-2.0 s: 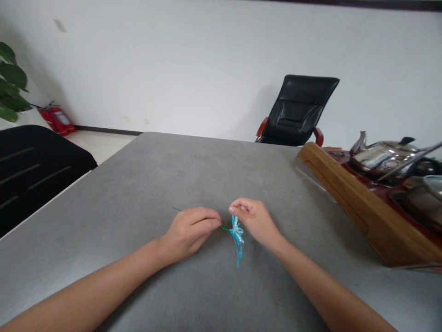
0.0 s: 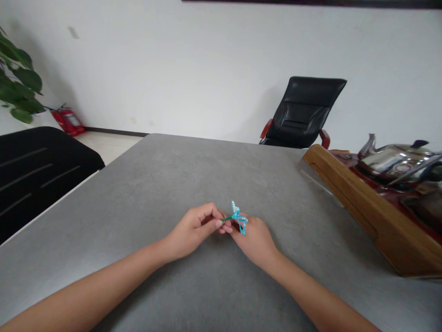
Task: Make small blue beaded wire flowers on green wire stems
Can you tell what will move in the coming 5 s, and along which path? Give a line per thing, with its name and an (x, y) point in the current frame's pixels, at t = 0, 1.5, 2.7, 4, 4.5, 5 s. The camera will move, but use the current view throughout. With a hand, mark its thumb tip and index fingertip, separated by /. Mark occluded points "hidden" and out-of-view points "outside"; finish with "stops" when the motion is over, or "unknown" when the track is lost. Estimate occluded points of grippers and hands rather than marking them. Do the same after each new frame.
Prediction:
blue beaded flower on green wire stem: (235, 217) (243, 249) (241, 244) (225, 205) (224, 201) (230, 212)
left hand: (225, 221)/(224, 227) (224, 239)/(233, 244) (221, 239)/(233, 238) (222, 213)/(217, 217) (220, 211)/(219, 222) (218, 220)/(227, 223)
right hand: (233, 225)/(228, 227) (240, 213)/(239, 220) (246, 214)/(244, 218) (225, 219)/(224, 224) (226, 218)/(226, 228) (238, 224)/(231, 224)

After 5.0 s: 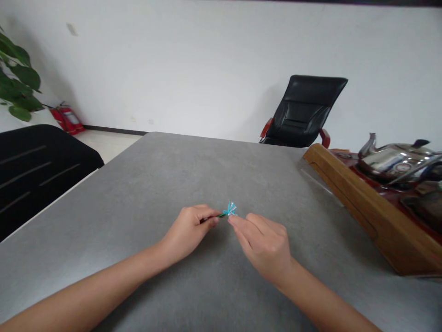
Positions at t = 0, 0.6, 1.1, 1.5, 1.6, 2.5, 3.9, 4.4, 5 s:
blue beaded flower on green wire stem: (229, 211) (238, 243) (226, 205) (225, 211) (228, 215) (232, 218) (225, 210) (239, 246) (227, 201)
left hand: (217, 219)/(227, 222) (222, 236)/(229, 240) (215, 212)/(221, 215) (212, 214)/(220, 215) (212, 218)/(221, 218) (218, 220)/(229, 220) (215, 215)/(221, 217) (224, 237)/(233, 239) (216, 211)/(223, 210)
right hand: (237, 223)/(231, 223) (237, 214)/(237, 219) (224, 225)/(223, 229) (229, 236)/(223, 241) (230, 235)/(225, 238) (225, 226)/(230, 231) (223, 236)/(219, 246) (237, 213)/(238, 220) (225, 232)/(229, 239)

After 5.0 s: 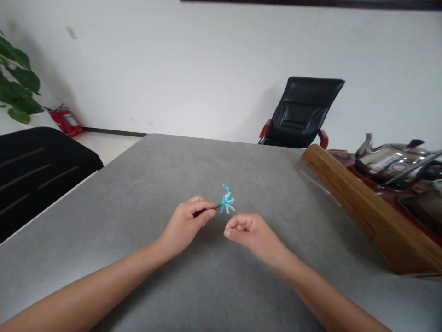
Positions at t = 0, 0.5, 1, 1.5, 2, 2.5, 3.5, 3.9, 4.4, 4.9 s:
blue beaded flower on green wire stem: (225, 202) (238, 238) (224, 202) (224, 198) (224, 202) (234, 236) (217, 193) (208, 185) (219, 185) (220, 204)
left hand: (214, 211)/(221, 211) (220, 234)/(230, 236) (217, 214)/(223, 210) (217, 211)/(222, 212) (215, 213)/(222, 214) (216, 228)/(230, 232) (214, 207)/(212, 208) (208, 197)/(211, 203) (218, 194)/(218, 203) (223, 214)/(225, 220)
right hand: (224, 233)/(228, 240) (243, 213)/(242, 222) (233, 224)/(237, 230) (245, 218)/(234, 196) (228, 225)/(226, 234) (241, 211)/(238, 215) (232, 228)/(235, 231) (244, 215)/(247, 221) (286, 219)/(284, 211) (219, 221)/(221, 227)

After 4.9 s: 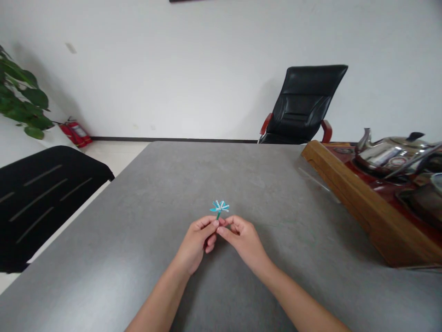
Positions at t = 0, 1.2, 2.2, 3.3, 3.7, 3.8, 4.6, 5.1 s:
blue beaded flower on green wire stem: (220, 210) (225, 213) (226, 202) (217, 198) (216, 197) (217, 199) (218, 205) (212, 194)
left hand: (221, 221)/(225, 225) (221, 225)/(223, 226) (224, 216)/(227, 214) (216, 209)/(218, 211) (217, 212)/(218, 215) (217, 212)/(218, 215) (218, 214)/(221, 220) (216, 211)/(214, 216)
right hand: (219, 226)/(222, 231) (227, 221)/(233, 228) (244, 213)/(248, 221) (219, 213)/(220, 220) (227, 210)/(230, 219) (228, 209)/(231, 218) (231, 219)/(221, 205) (227, 212)/(232, 222)

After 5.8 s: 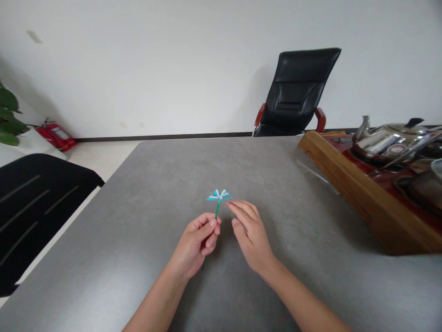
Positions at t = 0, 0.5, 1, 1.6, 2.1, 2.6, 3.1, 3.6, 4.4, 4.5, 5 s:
blue beaded flower on green wire stem: (219, 199) (221, 202) (214, 199) (220, 202) (221, 203) (212, 200) (216, 201) (227, 211) (222, 204) (223, 204) (229, 207)
left hand: (219, 221)/(220, 223) (218, 219)/(218, 223) (213, 218)/(216, 220) (217, 220)/(221, 223) (215, 218)/(219, 219) (211, 215)/(214, 218) (214, 218)/(217, 225) (222, 222)/(218, 228) (216, 222)/(217, 227) (216, 221)/(217, 227) (220, 224)/(222, 230)
right hand: (234, 218)/(223, 208) (225, 220)/(226, 231) (234, 214)/(235, 224) (235, 221)/(222, 207) (224, 221)/(228, 230) (237, 215)/(241, 226) (232, 218)/(224, 209) (221, 221)/(222, 230) (226, 220)/(228, 232) (228, 221)/(225, 217) (218, 225)/(217, 219)

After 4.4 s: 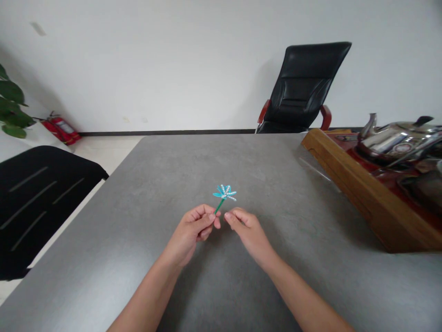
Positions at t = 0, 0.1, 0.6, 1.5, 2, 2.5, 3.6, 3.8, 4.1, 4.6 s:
blue beaded flower on green wire stem: (224, 197) (225, 197) (231, 201) (236, 200) (238, 203) (235, 202) (203, 193) (203, 191) (201, 189) (201, 188)
left hand: (218, 214)/(219, 220) (218, 213)/(218, 219) (222, 217)/(223, 223) (219, 217)/(219, 222) (218, 217)/(220, 223) (219, 216)/(224, 219) (209, 208)/(208, 207) (208, 207)/(208, 206) (203, 203)/(202, 199) (200, 203)/(201, 198)
right hand: (228, 213)/(230, 224) (229, 214)/(227, 210) (220, 217)/(218, 212) (224, 213)/(225, 220) (223, 215)/(222, 222) (223, 216)/(223, 222) (234, 212)/(235, 218) (237, 210)/(237, 216) (242, 207)/(241, 212) (252, 201)/(246, 196)

